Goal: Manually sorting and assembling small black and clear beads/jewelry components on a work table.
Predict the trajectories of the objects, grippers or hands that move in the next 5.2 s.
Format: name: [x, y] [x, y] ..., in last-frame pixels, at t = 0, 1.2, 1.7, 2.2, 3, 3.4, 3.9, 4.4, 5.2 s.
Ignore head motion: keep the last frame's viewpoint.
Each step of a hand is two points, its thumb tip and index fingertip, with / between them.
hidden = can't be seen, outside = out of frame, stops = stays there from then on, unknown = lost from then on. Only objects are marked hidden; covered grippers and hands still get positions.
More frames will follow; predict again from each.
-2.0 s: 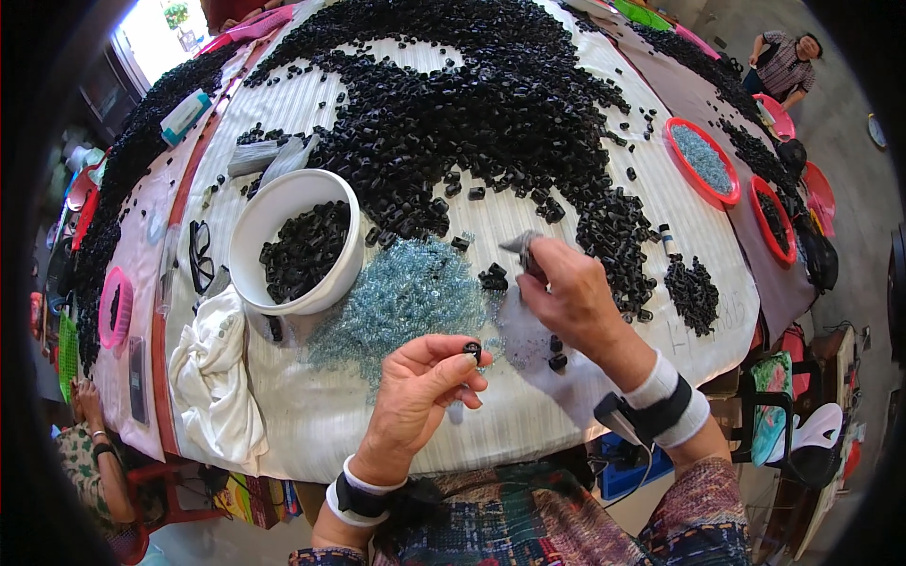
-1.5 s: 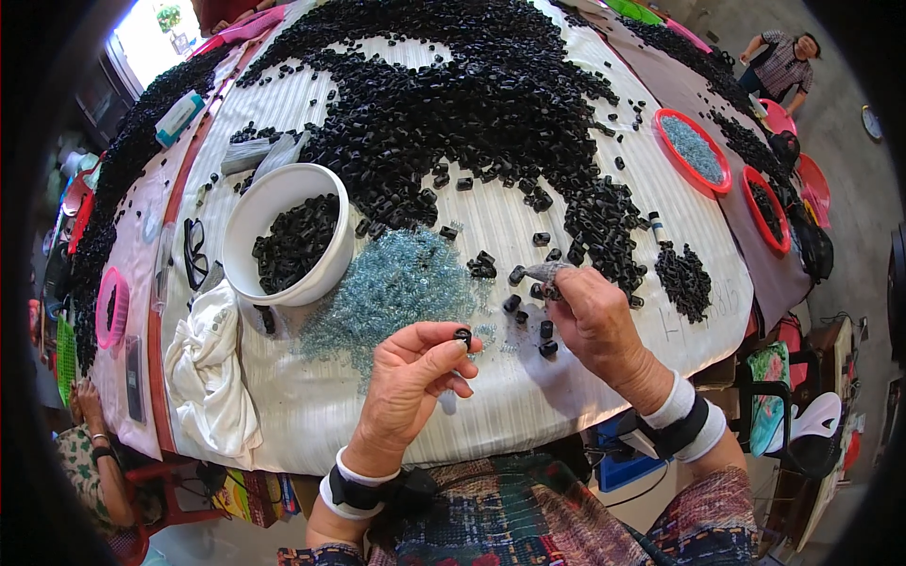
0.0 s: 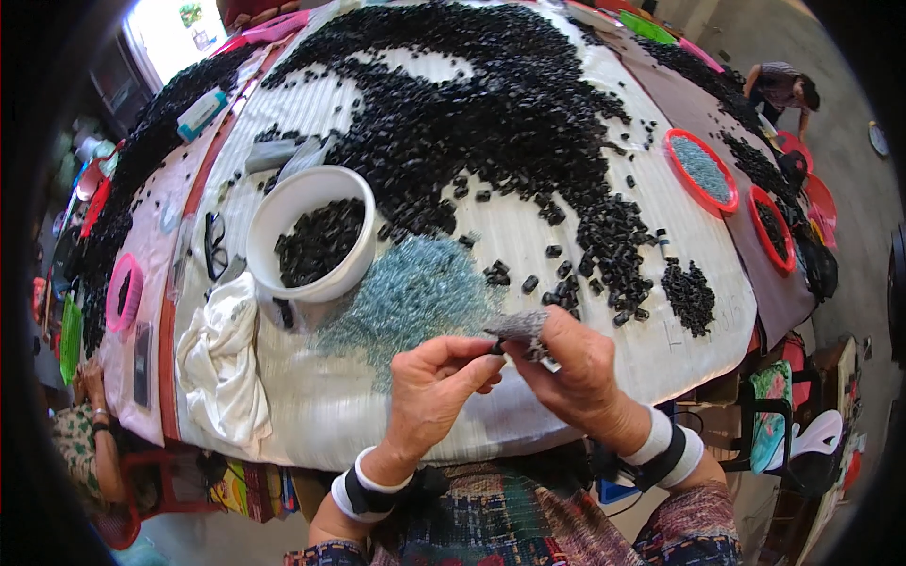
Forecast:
grey tape-wrapped pointed tool: [520, 327] [510, 331] [518, 305] [502, 318] [487, 330] [498, 337] [497, 356] [545, 285] [521, 278]
small black plastic cap: [497, 348] [494, 351] [499, 335] hidden hidden hidden hidden [435, 323] hidden
left hand: [492, 361]/[491, 344] [493, 367]/[489, 354] [496, 349]/[494, 332] [493, 344]/[499, 338] [476, 352]/[484, 348] [485, 358]/[490, 357] [488, 368]/[495, 369] [424, 329]/[434, 323] [437, 322]/[438, 309]
right hand: [515, 353]/[519, 336] [513, 353]/[515, 338] [508, 328]/[516, 320] [512, 353]/[510, 335] [477, 375]/[501, 347] [486, 374]/[511, 361] [490, 385]/[517, 377] [543, 326]/[541, 296] [532, 325]/[523, 288]

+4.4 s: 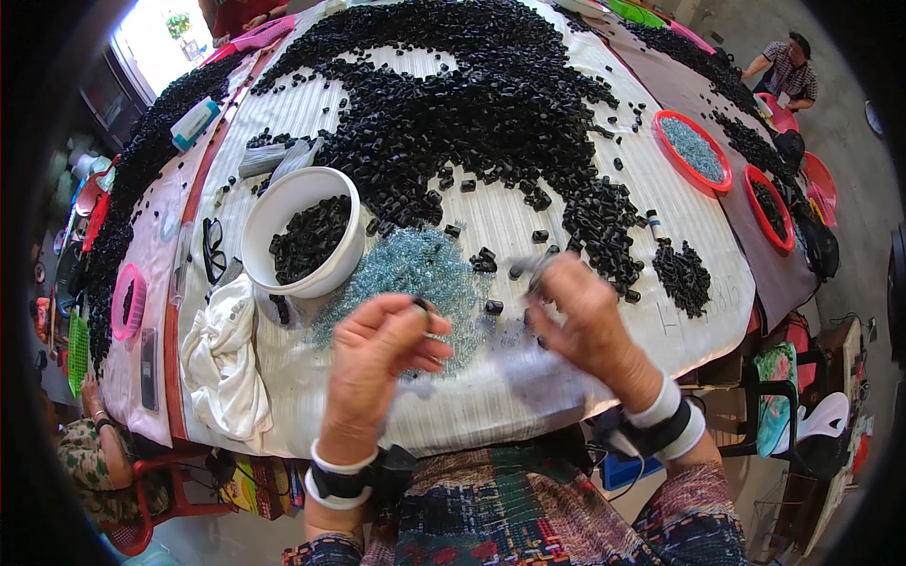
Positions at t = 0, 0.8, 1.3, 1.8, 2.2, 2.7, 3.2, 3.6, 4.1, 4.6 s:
grey tape-wrapped pointed tool: [532, 266] [508, 260] [501, 307] [499, 309] [492, 319] [480, 322] [498, 313] [525, 286] [537, 233] [465, 235]
small black plastic cap: [493, 307] [493, 307] [422, 316] [443, 330] [477, 342] [483, 346] [484, 343] [474, 337] [443, 330] [451, 333]
left hand: [411, 312]/[421, 306] [424, 305]/[427, 293] [410, 315]/[422, 301] [435, 334]/[442, 321] [471, 358]/[469, 335] [476, 359]/[471, 339] [477, 355]/[476, 335] [463, 348]/[465, 330] [432, 334]/[437, 323] [440, 339]/[443, 324]
right hand: [532, 306]/[528, 276] [522, 306]/[509, 269] [528, 326]/[513, 313] [518, 336]/[506, 318] [511, 351]/[489, 330] [505, 353]/[474, 324] [508, 350]/[486, 319] [531, 318]/[501, 281] [544, 251]/[542, 240] [494, 259]/[482, 244]

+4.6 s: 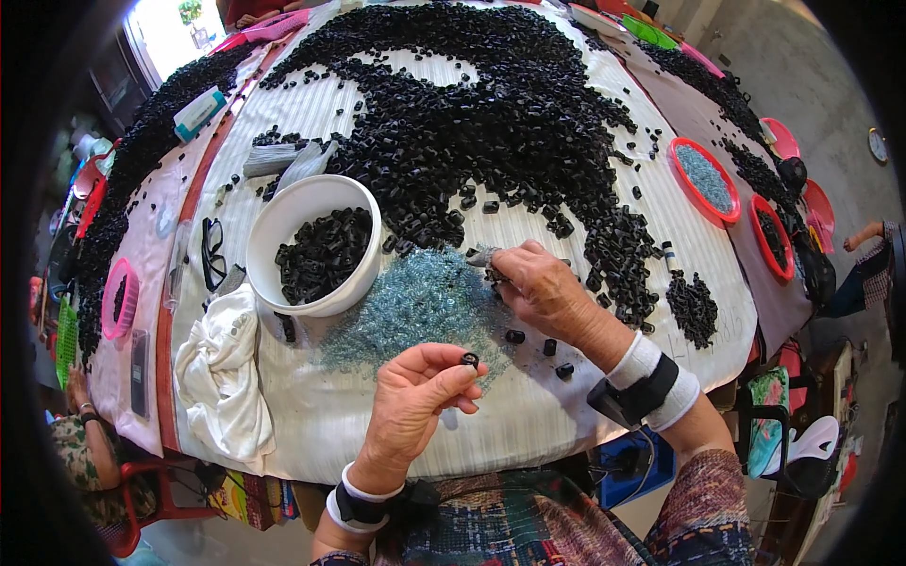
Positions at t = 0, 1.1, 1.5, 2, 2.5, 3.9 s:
grey tape-wrapped pointed tool: [484, 259] [514, 281] [555, 250] [540, 254] [534, 283] [539, 323]
small black plastic cap: [469, 361] [464, 360] [462, 359] [460, 361] [464, 358] [500, 366]
left hand: [463, 369]/[464, 354] [457, 367]/[459, 351] [456, 365]/[458, 352] [453, 365]/[455, 353] [457, 366]/[459, 351] [497, 383]/[492, 361]
right hand: [513, 285]/[502, 269] [538, 304]/[522, 287] [567, 274]/[561, 259] [544, 276]/[549, 263] [549, 301]/[544, 288] [525, 357]/[519, 323]

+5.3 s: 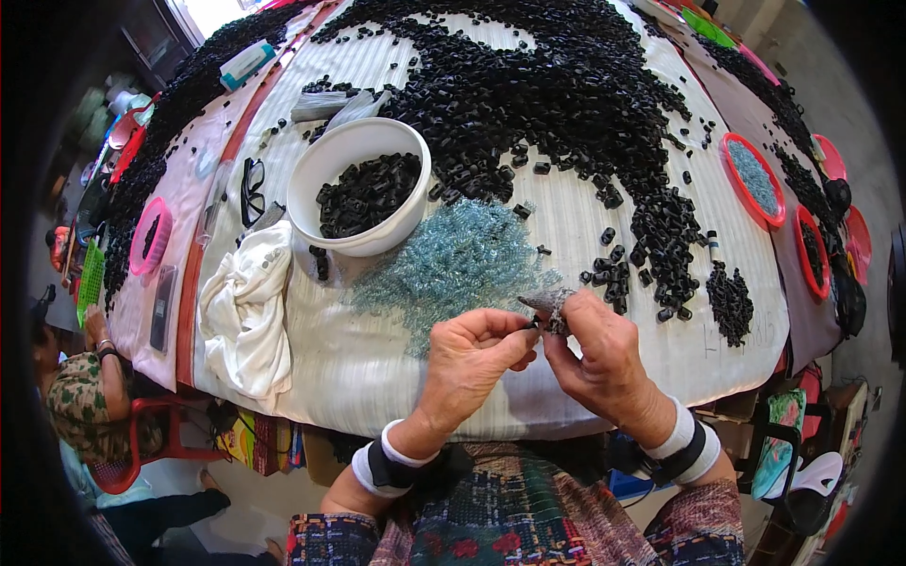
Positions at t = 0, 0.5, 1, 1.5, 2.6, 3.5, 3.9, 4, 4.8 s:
grey tape-wrapped pointed tool: [548, 301] [532, 298] [548, 305] [534, 323] [555, 272] [554, 285] [552, 278] [562, 275] [536, 321]
small black plastic cap: [535, 324] hidden hidden hidden [359, 182] hidden hidden hidden hidden
small black plastic cap: hidden hidden hidden [553, 299] [553, 299] [481, 305] [491, 313] [500, 316] [523, 331]
left hand: [528, 332]/[529, 324] [519, 326]/[523, 318] [528, 330]/[533, 324] [518, 342]/[524, 339] [343, 191]/[355, 184] [471, 303]/[486, 288] [485, 317]/[494, 301] [492, 320]/[500, 304] [528, 354]/[526, 335]
right hand: [555, 337]/[561, 325] [522, 349]/[539, 312] [533, 346]/[556, 329] [522, 361]/[547, 351] [570, 308]/[566, 286] [575, 314]/[560, 289] [568, 312]/[560, 292] [573, 313]/[570, 292] [564, 353]/[546, 329]

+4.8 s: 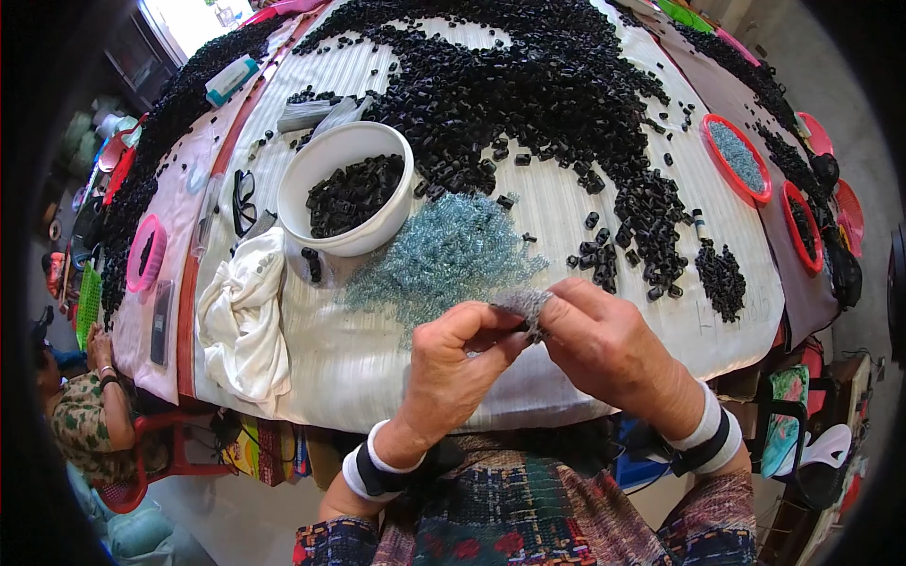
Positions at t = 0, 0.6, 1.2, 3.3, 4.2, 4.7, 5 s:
grey tape-wrapped pointed tool: [522, 304] [549, 290] [513, 279] [602, 206] [523, 157] [589, 287] [577, 226]
small black plastic cap: [514, 320] [532, 330] [486, 305] [485, 301] [498, 307] [490, 300] [489, 298]
left hand: [518, 340]/[515, 321] [523, 341]/[523, 319] [480, 312]/[483, 297] [491, 300]/[494, 291] [498, 305]/[500, 294] [491, 301]/[494, 291] [490, 297]/[493, 286]
right hand: [553, 334]/[532, 310] [553, 328]/[538, 292] [547, 304]/[525, 280] [611, 235]/[613, 220] [535, 190]/[529, 163] [606, 308]/[599, 289] [594, 251]/[584, 233]

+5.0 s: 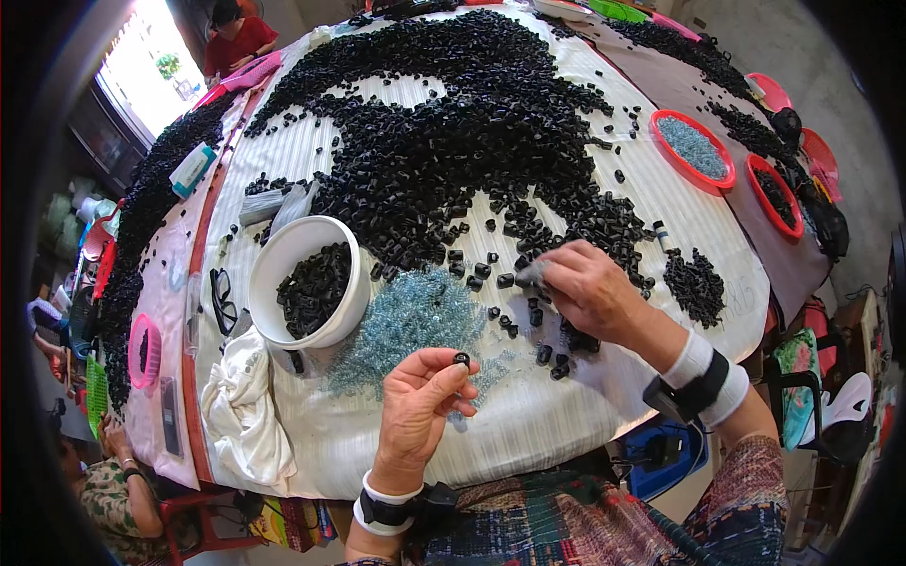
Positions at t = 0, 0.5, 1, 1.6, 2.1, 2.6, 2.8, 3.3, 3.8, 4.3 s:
grey tape-wrapped pointed tool: [534, 275] [479, 255] [492, 259] [498, 267] [484, 280] [484, 334] [488, 338] [481, 341] [522, 312] [505, 337]
small black plastic cap: [462, 361] [468, 362] [479, 352] [486, 356] [476, 355] [482, 379] [484, 374] [480, 382] [483, 373] [486, 372]
left hand: [455, 368]/[457, 355] [462, 373]/[465, 359] [473, 362]/[476, 351] [484, 366]/[486, 354] [470, 366]/[475, 351] [476, 388]/[479, 371] [479, 388]/[479, 367] [478, 393]/[476, 377] [478, 385]/[478, 366] [484, 385]/[479, 365]
right hand: [556, 294]/[541, 280] [498, 266]/[490, 262] [516, 270]/[511, 260] [518, 279]/[510, 270] [487, 304]/[476, 293] [493, 366]/[475, 346] [501, 367]/[487, 349] [489, 365]/[483, 357] [512, 359]/[504, 319] [504, 366]/[489, 338]

